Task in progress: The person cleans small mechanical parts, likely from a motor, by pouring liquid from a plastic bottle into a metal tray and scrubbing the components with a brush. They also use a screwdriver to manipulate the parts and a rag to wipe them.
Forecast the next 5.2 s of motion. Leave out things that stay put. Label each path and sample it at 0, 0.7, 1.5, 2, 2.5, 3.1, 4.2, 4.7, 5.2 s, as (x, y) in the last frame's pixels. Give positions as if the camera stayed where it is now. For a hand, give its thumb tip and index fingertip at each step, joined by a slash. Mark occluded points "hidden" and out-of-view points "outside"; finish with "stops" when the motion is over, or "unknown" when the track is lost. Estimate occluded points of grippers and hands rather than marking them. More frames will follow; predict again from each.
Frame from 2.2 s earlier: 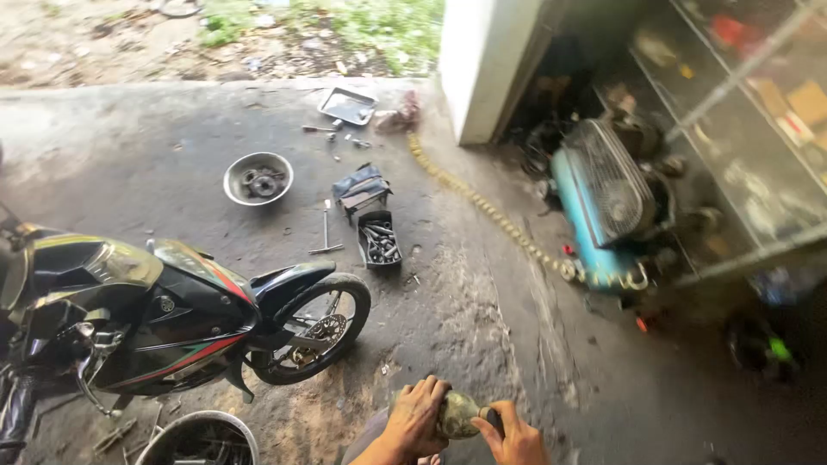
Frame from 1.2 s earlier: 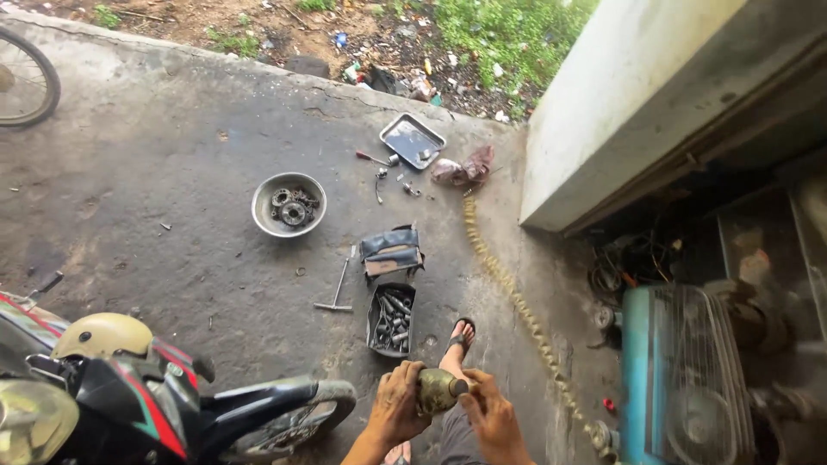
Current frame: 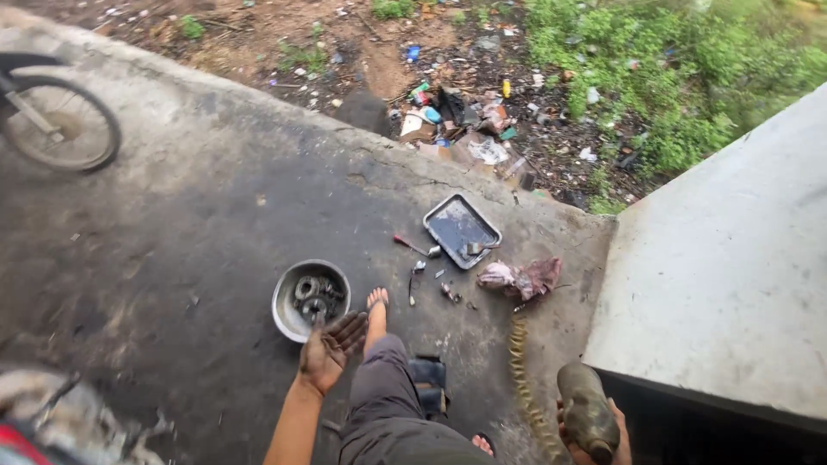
dirty plastic bottle: (587, 411) (514, 282) (486, 236) (495, 226) (515, 239) (494, 226) (487, 225) (504, 246) (506, 246)
cylindrical metal motor housing: (434, 251) (434, 251) (434, 251) (434, 251) (426, 250) (444, 239) (450, 238) (447, 234) (443, 237)
left hand: (318, 316)/(354, 315) (427, 259)/(429, 262) (446, 223)/(451, 232) (459, 229)/(460, 228) (425, 257)/(424, 243) (446, 244)/(445, 233) (455, 246)/(453, 239) (451, 238)/(447, 224) (441, 235)/(445, 231)
right hand: (602, 392)/(562, 387) (526, 284)/(519, 281) (472, 244)/(477, 236) (483, 231)/(494, 223) (523, 237)/(522, 240) (485, 229)/(497, 222) (477, 232)/(493, 222) (510, 234)/(507, 242) (510, 235)/(507, 243)

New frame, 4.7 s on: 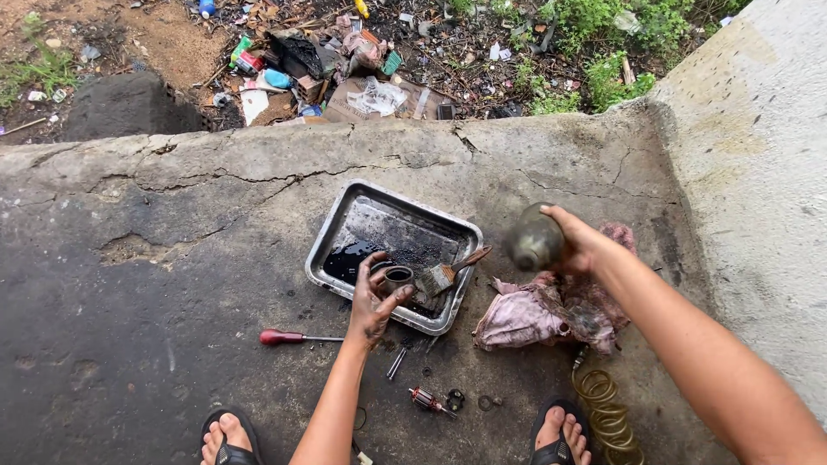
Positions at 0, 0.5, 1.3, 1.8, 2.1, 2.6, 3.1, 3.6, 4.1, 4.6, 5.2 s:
dirty plastic bottle: (536, 239) (540, 237) (562, 221) stops
cylindrical metal motor housing: (395, 280) (392, 291) (379, 292) (341, 279) (335, 281) (342, 278) (354, 272) (362, 275) stops
wooden-handled paintbrush: (450, 271) (450, 271) (450, 271) (443, 275) (437, 270) (380, 256) (382, 262) (384, 266) (387, 271) stops
left hand: (410, 287)/(387, 254) (383, 291)/(390, 273) (377, 278)/(382, 280) (336, 262)/(336, 266) (329, 263)/(333, 266) (330, 265)/(340, 269) (339, 257)/(349, 260) (351, 258)/(358, 269) stops
right hand: (541, 206)/(537, 226) (540, 208)/(536, 227) (619, 131)/(616, 153) (458, 280)/(455, 274) (457, 259)/(456, 255) (385, 260)/(396, 252) (388, 249)/(389, 253) (379, 271)/(375, 259) (396, 279)/(386, 269) (393, 281)/(385, 271) (396, 274)/(386, 265)

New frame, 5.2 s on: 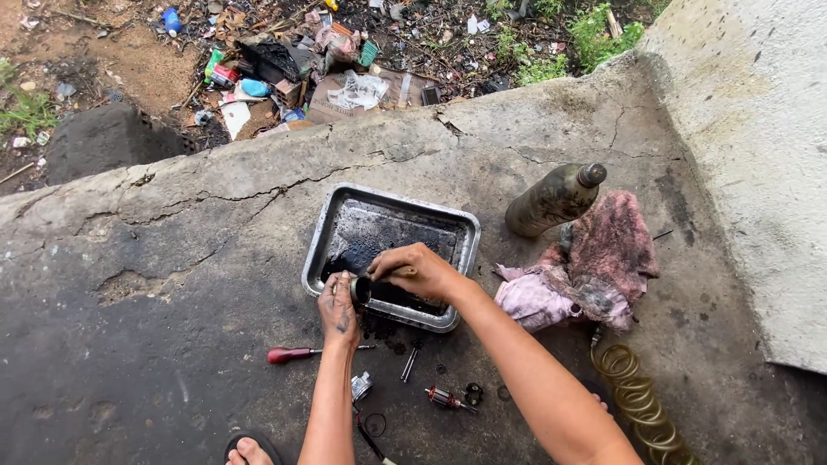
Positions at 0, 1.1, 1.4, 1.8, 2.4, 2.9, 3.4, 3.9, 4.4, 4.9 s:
cylindrical metal motor housing: (359, 289) (350, 295) (357, 292) (358, 298) (358, 298) (353, 298) (348, 306) (337, 309) (331, 300) (330, 302)
wooden-handled paintbrush: (386, 274) (401, 257) (397, 257) (372, 277) (370, 280) (361, 285) (375, 268) (379, 264) (348, 305) (355, 301)
left hand: (343, 274)/(355, 281) (334, 277)/(347, 285) (339, 280)/(353, 287) (347, 284)/(363, 299) (344, 279)/(357, 293) (339, 285)/(355, 295) (332, 290)/(349, 302) (324, 289)/(348, 289) (310, 283)/(324, 282) (306, 288)/(322, 282)
right hand: (387, 281)/(376, 273) (391, 262)/(389, 249) (391, 255)/(393, 249) (362, 286)/(356, 269) (366, 278)/(362, 267) (360, 283)/(355, 270) (365, 270)/(364, 260) (375, 260)/(378, 247) (350, 312)/(338, 299) (362, 310)/(342, 296)

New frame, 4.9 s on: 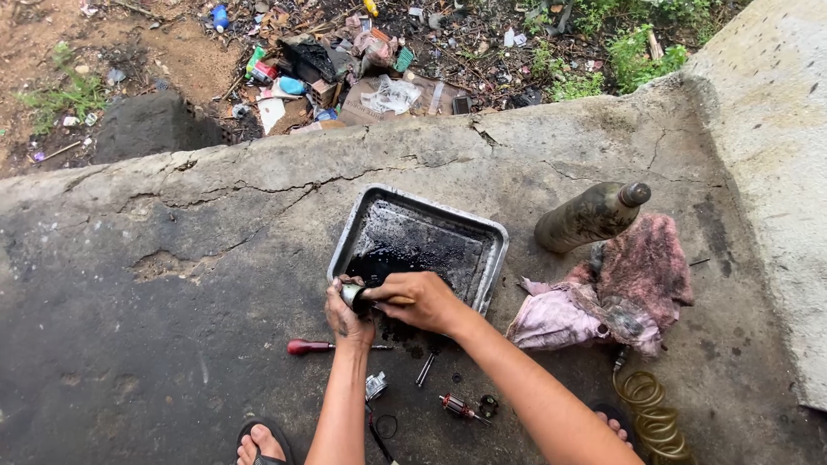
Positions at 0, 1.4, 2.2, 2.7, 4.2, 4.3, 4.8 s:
cylindrical metal motor housing: (354, 297) (365, 294) (374, 298) (368, 291) (373, 287) (371, 286) (379, 289)
wooden-handled paintbrush: (381, 298) (397, 286) stops
left hand: (332, 280)/(347, 277) (347, 280)/(360, 281) (356, 286)/(367, 290) (347, 278)/(362, 281) (351, 275)/(370, 272) (350, 276)/(369, 272) (360, 274)/(378, 271)
right hand: (387, 307)/(370, 292) (399, 303)/(388, 298) (403, 293)/(395, 288) (397, 293)/(388, 286) (393, 284)/(391, 271) (397, 277)/(394, 259) (394, 280)/(391, 270)

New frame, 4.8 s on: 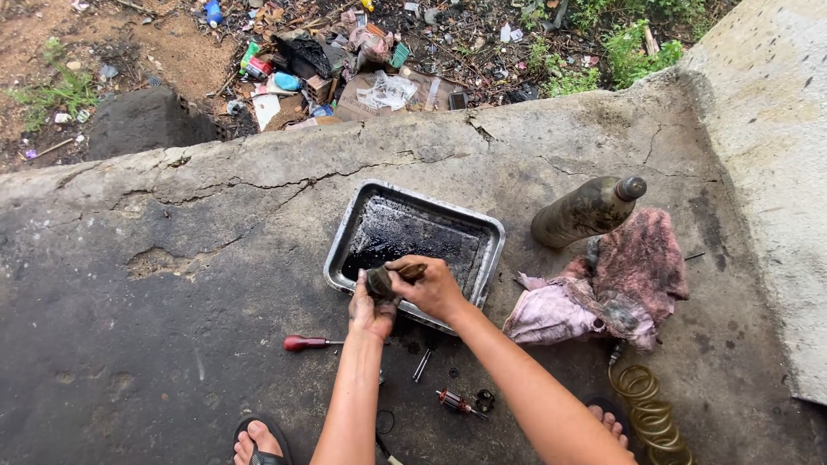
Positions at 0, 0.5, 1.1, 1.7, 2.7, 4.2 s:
cylindrical metal motor housing: (377, 288) (375, 290) (366, 285) stops
left hand: (357, 273)/(376, 269) (357, 278)/(373, 273) (346, 274)/(360, 272) (332, 277)/(351, 272) (354, 267)/(368, 257) (345, 267)/(366, 265)
right hand: (391, 278)/(388, 268) (393, 283)/(392, 270) (394, 285)/(393, 272) (388, 290)/(383, 281) (386, 287)/(383, 272) (411, 294)/(404, 277)

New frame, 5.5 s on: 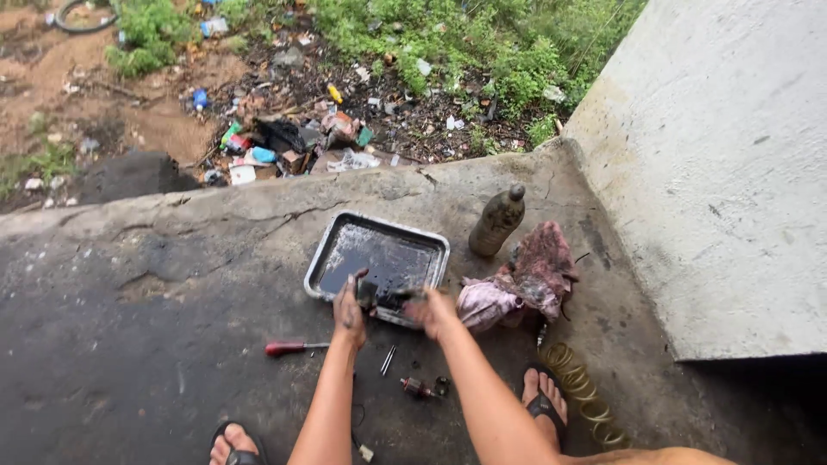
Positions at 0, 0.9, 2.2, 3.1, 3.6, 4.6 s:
dirty plastic bottle: (498, 221) (477, 217) (361, 197) (360, 201) (369, 199) (370, 195)
cylindrical metal motor housing: (366, 294) (364, 296) (346, 294) (347, 295) (343, 290) (337, 281)
left hand: (349, 276)/(367, 268) (347, 281)/(361, 283) (336, 280)/(352, 274) (334, 279)/(347, 277) (320, 277)/(335, 277) (315, 267)/(336, 261)
right hand: (426, 282)/(419, 286) (496, 218)/(476, 212) (370, 252)/(381, 224) (365, 251)/(381, 230) (369, 252)/(383, 230) (378, 258)/(397, 219)

